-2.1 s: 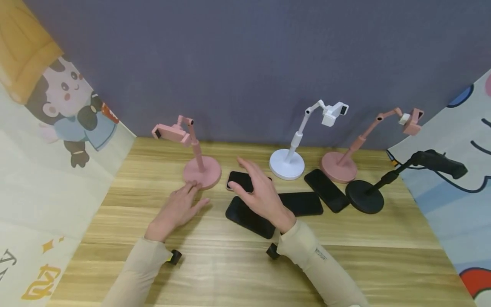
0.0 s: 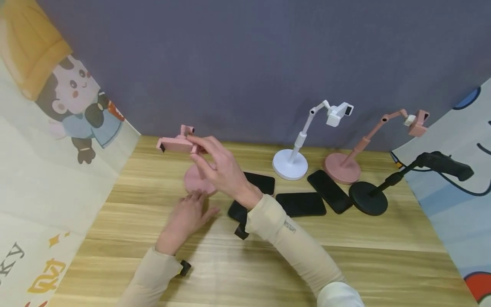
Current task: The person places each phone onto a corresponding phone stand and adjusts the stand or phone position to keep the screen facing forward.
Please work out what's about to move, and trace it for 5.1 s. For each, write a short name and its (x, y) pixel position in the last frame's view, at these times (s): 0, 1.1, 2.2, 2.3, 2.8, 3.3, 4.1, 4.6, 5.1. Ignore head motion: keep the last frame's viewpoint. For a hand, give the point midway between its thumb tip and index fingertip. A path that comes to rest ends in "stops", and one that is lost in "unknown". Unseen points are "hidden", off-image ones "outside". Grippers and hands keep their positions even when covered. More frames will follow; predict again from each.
black phone: (239, 213) (239, 213) (239, 213) (239, 213) (239, 213) (255, 218) (250, 216) (247, 214) (248, 208)
left hand: (212, 201) (213, 202) (211, 203) (212, 203) (215, 210) (223, 219) (229, 226) (235, 230) (235, 220)
right hand: (189, 148) (198, 153) (226, 190) (229, 193) (236, 202) (237, 210) (239, 212) (237, 209) (240, 200)

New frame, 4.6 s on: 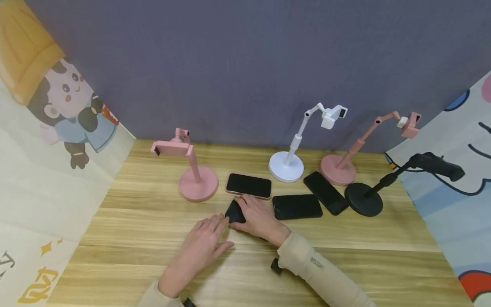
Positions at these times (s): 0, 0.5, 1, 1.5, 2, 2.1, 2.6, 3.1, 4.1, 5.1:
black phone: (243, 217) (243, 211) (246, 206) (244, 198) (240, 196) (239, 197) (238, 196) (239, 195) (238, 194) (241, 189)
left hand: (232, 233) (232, 223) (237, 216) (239, 215) (236, 214) (236, 214) (235, 214) (233, 212) (232, 212) (215, 194)
right hand: (234, 212) (236, 202) (240, 193) (240, 189) (239, 187) (239, 188) (236, 189) (236, 189) (235, 189) (238, 187)

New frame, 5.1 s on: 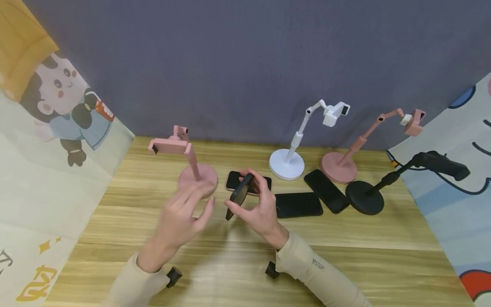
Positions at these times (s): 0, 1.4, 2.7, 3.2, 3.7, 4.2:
light pink phone stand: (193, 161) (193, 161) (188, 169) (186, 171) (188, 174) hidden
black phone: (239, 195) (227, 197) (168, 167) (166, 160) (167, 156) (166, 154)
left hand: (214, 194) (150, 143) (154, 148) (152, 149) stops
right hand: (238, 186) (225, 189) (161, 162) (159, 152) (159, 147) (160, 140)

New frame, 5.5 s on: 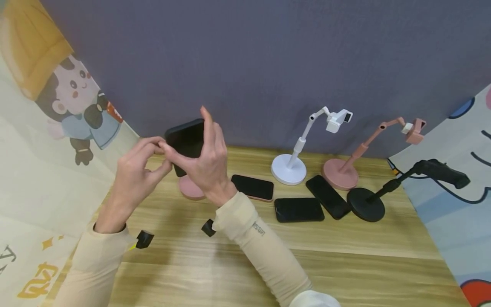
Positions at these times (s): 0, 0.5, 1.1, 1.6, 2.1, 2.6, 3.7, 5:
light pink phone stand: (190, 181) (196, 172) (205, 174) (207, 174) (209, 174) (209, 169) stops
black phone: (186, 144) (200, 135) (207, 138) (210, 138) (214, 136) (215, 134) (210, 133) (205, 141)
left hand: (166, 154) (146, 155) (180, 146) (194, 144) (197, 143) (197, 142) (198, 146) (192, 148)
right hand: (183, 127) (195, 117) (203, 118) (208, 118) (212, 115) (213, 115) (210, 116) (220, 138)

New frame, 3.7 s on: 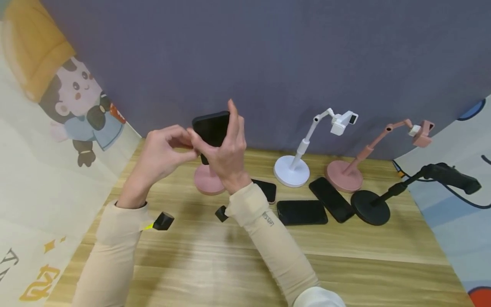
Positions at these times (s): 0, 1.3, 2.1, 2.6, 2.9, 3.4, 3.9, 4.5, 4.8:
black phone: (211, 135) (206, 142) (193, 144) (185, 145) stops
left hand: (198, 149) (192, 150) (177, 148) (170, 147) (170, 148) (165, 146) (171, 163) (209, 188) (227, 199)
right hand: (211, 117) (221, 141) (209, 145) (202, 147) (202, 148) (204, 151) (224, 157) (258, 149) (283, 143)

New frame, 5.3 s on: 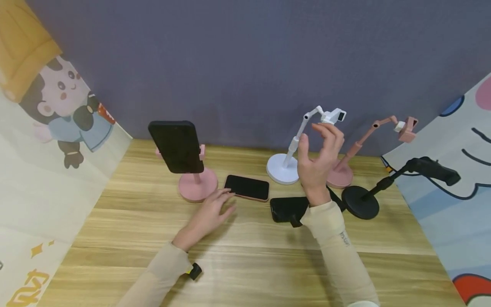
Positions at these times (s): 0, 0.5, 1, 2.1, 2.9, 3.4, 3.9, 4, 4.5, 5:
pink-edged phone: (247, 188) (247, 188) (247, 186) (247, 186) (245, 198) (245, 203) (242, 207) (242, 207) (242, 208) (243, 211)
white phone stand: (293, 146) (293, 146) (294, 145) (291, 146) (276, 147) (265, 149) (255, 150) (254, 151) (249, 153) (249, 153)
left hand: (236, 201) (240, 204) (241, 202) (241, 205) (240, 216) (239, 223) (239, 228) stops
right hand: (313, 129) (344, 118) (348, 111) (334, 120) (308, 126) (292, 128) (279, 131) (277, 131) (271, 134) (270, 137)

